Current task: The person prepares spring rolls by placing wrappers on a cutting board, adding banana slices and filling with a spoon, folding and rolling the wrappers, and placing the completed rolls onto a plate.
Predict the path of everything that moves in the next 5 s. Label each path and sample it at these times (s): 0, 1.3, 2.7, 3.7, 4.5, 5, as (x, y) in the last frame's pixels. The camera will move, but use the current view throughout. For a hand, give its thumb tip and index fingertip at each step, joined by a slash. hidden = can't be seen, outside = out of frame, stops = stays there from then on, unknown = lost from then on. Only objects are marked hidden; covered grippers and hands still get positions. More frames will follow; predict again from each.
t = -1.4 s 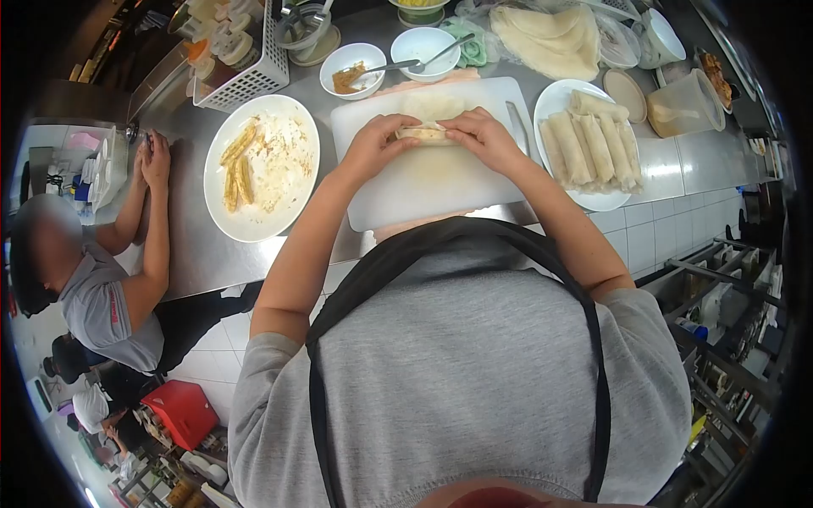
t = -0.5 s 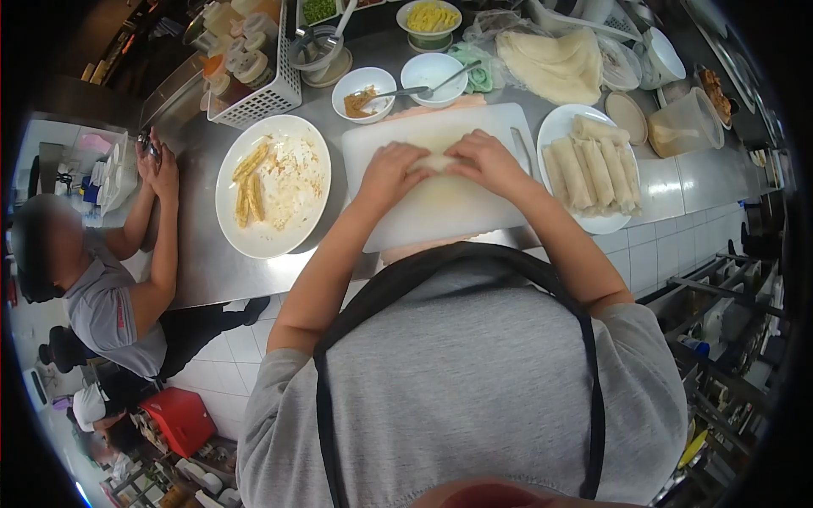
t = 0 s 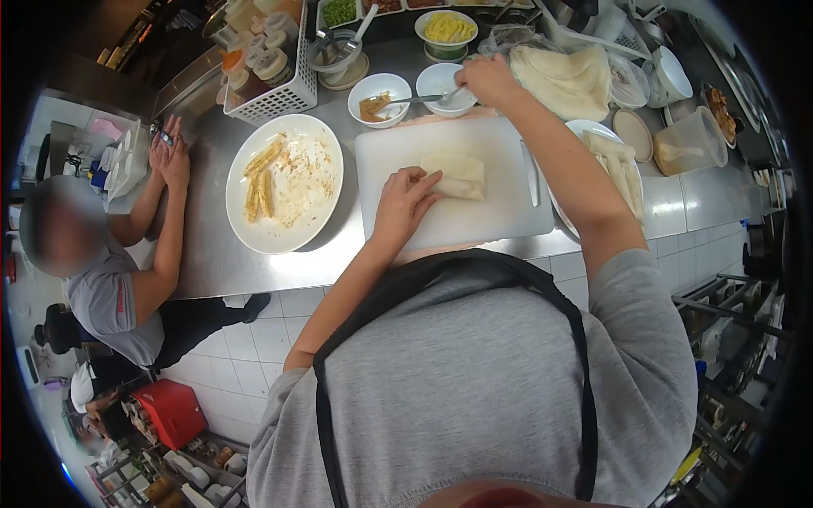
rolled spring roll: (453, 187) (450, 188) (448, 188) (452, 188) (453, 164) (449, 186)
small round metal spoon: (455, 91) (495, 149) (467, 87) stops
left hand: (436, 199)/(439, 176) (437, 197)/(426, 178) (436, 196)/(409, 158) (434, 200)/(429, 179) (442, 170)/(446, 156) (447, 195)/(449, 175)
right hand: (470, 85)/(464, 87) (507, 155)/(509, 155) (428, 170)/(410, 155) (463, 170)/(452, 145) (467, 159)/(467, 151) (465, 196)/(462, 176)

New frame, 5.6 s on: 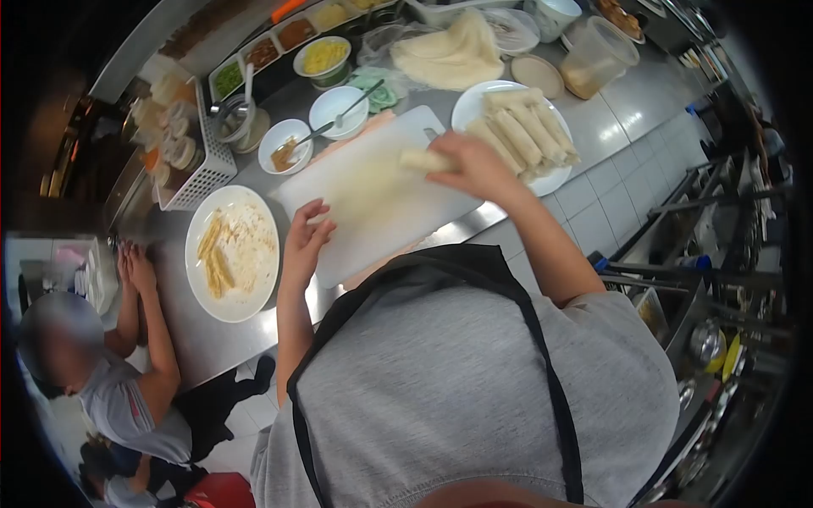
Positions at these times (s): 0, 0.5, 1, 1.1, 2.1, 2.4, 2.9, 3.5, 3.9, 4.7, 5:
rolled spring roll: (429, 161) (543, 111) stops
thin round spring roll wrapper: hidden hidden (455, 53) (455, 52) (447, 48) (445, 38) (444, 46) (456, 27) (363, 147) (367, 205) (361, 204)
left hand: (330, 223)/(321, 200) (347, 234)/(342, 216) (333, 231)/(331, 220) (330, 229)/(327, 218) unknown
right hand: (434, 177)/(436, 154) (531, 113)/(547, 106) (496, 46)/(505, 39) (480, 55)/(485, 49) (467, 13)/(467, 8) outside (472, 40)/(466, 28) outside (324, 120)/(333, 111) (373, 165)/(374, 153) (364, 160)/(362, 146)

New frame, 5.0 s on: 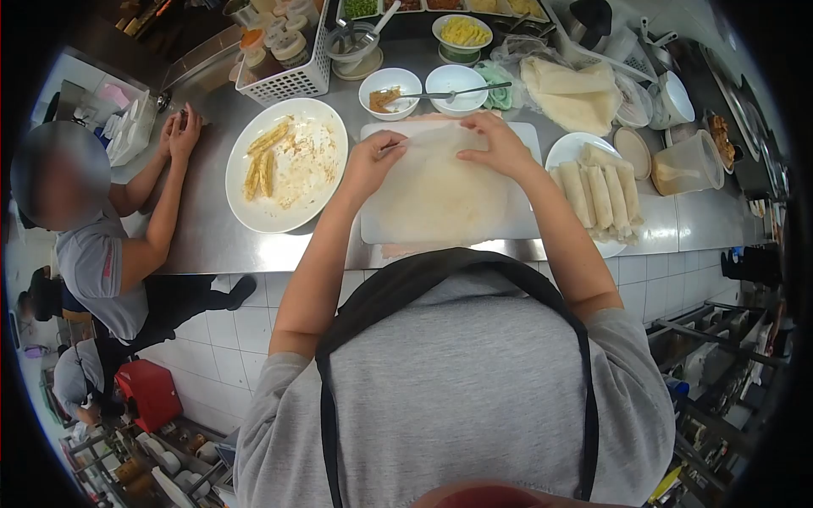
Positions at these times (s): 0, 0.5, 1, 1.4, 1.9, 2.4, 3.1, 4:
thin round spring roll wrapper: (442, 182) (439, 156) (444, 176) stops
long banana slice: (268, 137) (268, 137) (268, 137) (268, 137) (268, 137) (273, 144) (446, 183) (450, 189)
left hand: (399, 151)/(399, 141) (394, 193)/(408, 185) (403, 183)/(396, 158) (416, 174)/(414, 150) (333, 227)/(332, 215) (281, 239)/(279, 231) (404, 199)/(406, 185) (378, 121)/(356, 115)
right hand: (462, 144)/(466, 130) (497, 189)/(491, 175) (489, 149)/(498, 145) (494, 139)/(497, 130) (278, 135)/(267, 131) (281, 143)/(276, 135) (457, 191)/(457, 179) (407, 91)/(402, 90)

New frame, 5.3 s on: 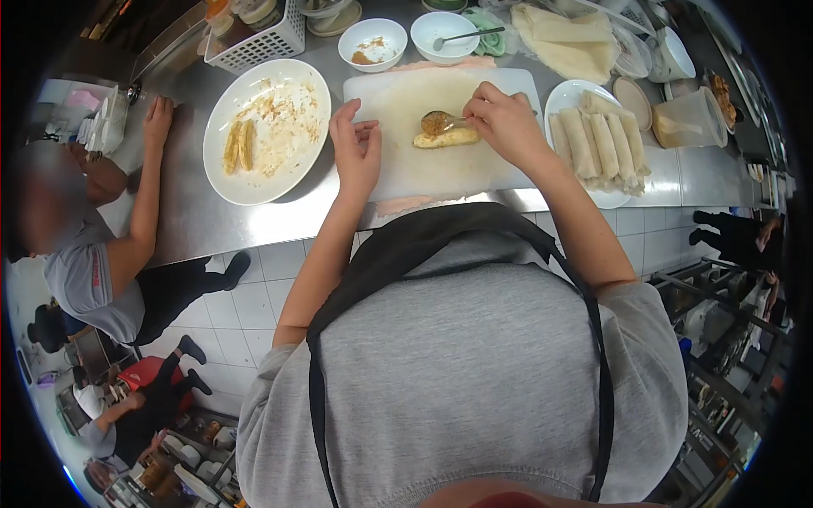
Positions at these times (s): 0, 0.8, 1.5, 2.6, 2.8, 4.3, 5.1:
metal sugar spoon: (462, 121) (490, 104) (398, 41) (492, 126) (492, 118) (401, 45) (401, 45)
thin round spring roll wrapper: (438, 124) (438, 124) (438, 124) (438, 124) (438, 124) (441, 114) (460, 107)
long banana slice: (446, 138) (446, 138) (446, 138) (446, 138) (446, 138) (450, 133) (458, 111)
left hand: (376, 130)/(358, 102) (376, 129)/(362, 104) (378, 129)/(374, 108) (380, 129)/(378, 112) (381, 129)/(379, 111) (441, 147)/(447, 129) (441, 122)/(454, 112)
right hand: (472, 122)/(472, 117) (498, 107)/(499, 106) (407, 44)/(399, 42) (510, 132)/(502, 126) (506, 126)/(502, 120) (460, 127)/(460, 98) (496, 118)/(492, 99)

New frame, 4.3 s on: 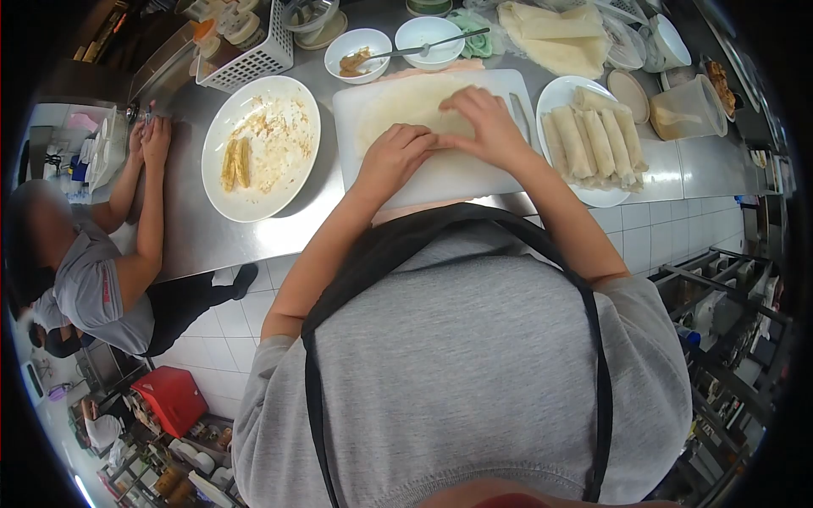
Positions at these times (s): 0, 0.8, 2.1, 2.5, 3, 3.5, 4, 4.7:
thin round spring roll wrapper: (429, 122) (450, 113) (443, 114) (435, 116) (422, 123) (432, 121) stops
long banana slice: (438, 141) (447, 117) (444, 123) (433, 129) (419, 136) hidden hidden hidden
left hand: (431, 156)/(435, 138) (429, 131)/(442, 119) (424, 139)/(436, 128) (423, 150)/(433, 138) (379, 142)/(358, 135) (417, 123)/(403, 109) (423, 150)/(433, 135) (434, 149)/(441, 137)
right hand: (448, 135)/(445, 106) (485, 122)/(481, 103) (463, 113)/(461, 101) (453, 136)/(442, 121) (461, 146)/(436, 133) (461, 146)/(435, 136) (462, 148)/(451, 136) (461, 109)/(452, 101)

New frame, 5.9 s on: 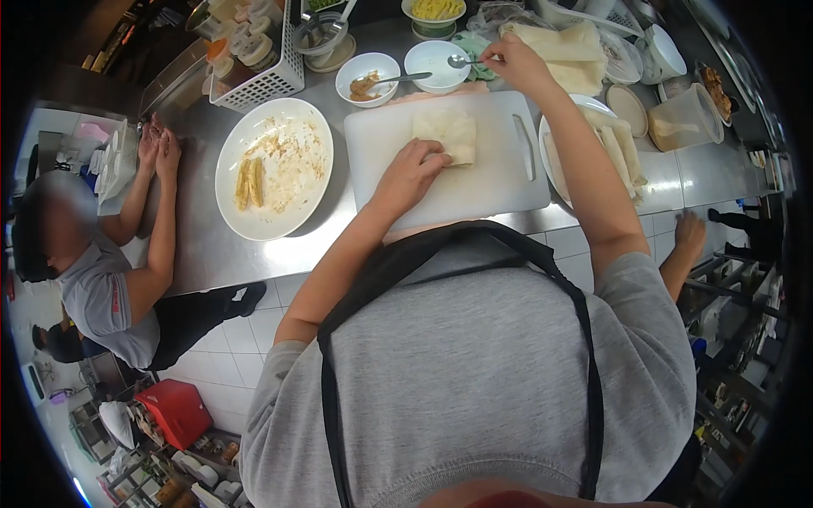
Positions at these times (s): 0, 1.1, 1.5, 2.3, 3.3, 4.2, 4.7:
small round metal spoon: (476, 61) (485, 121) (460, 105) (458, 58) stops
right hand: (483, 61)/(481, 58) (498, 118)/(501, 116) (472, 107)/(477, 107) (468, 130)/(466, 122) (477, 131)/(471, 116) (460, 95)/(458, 83) (442, 117)/(432, 111)

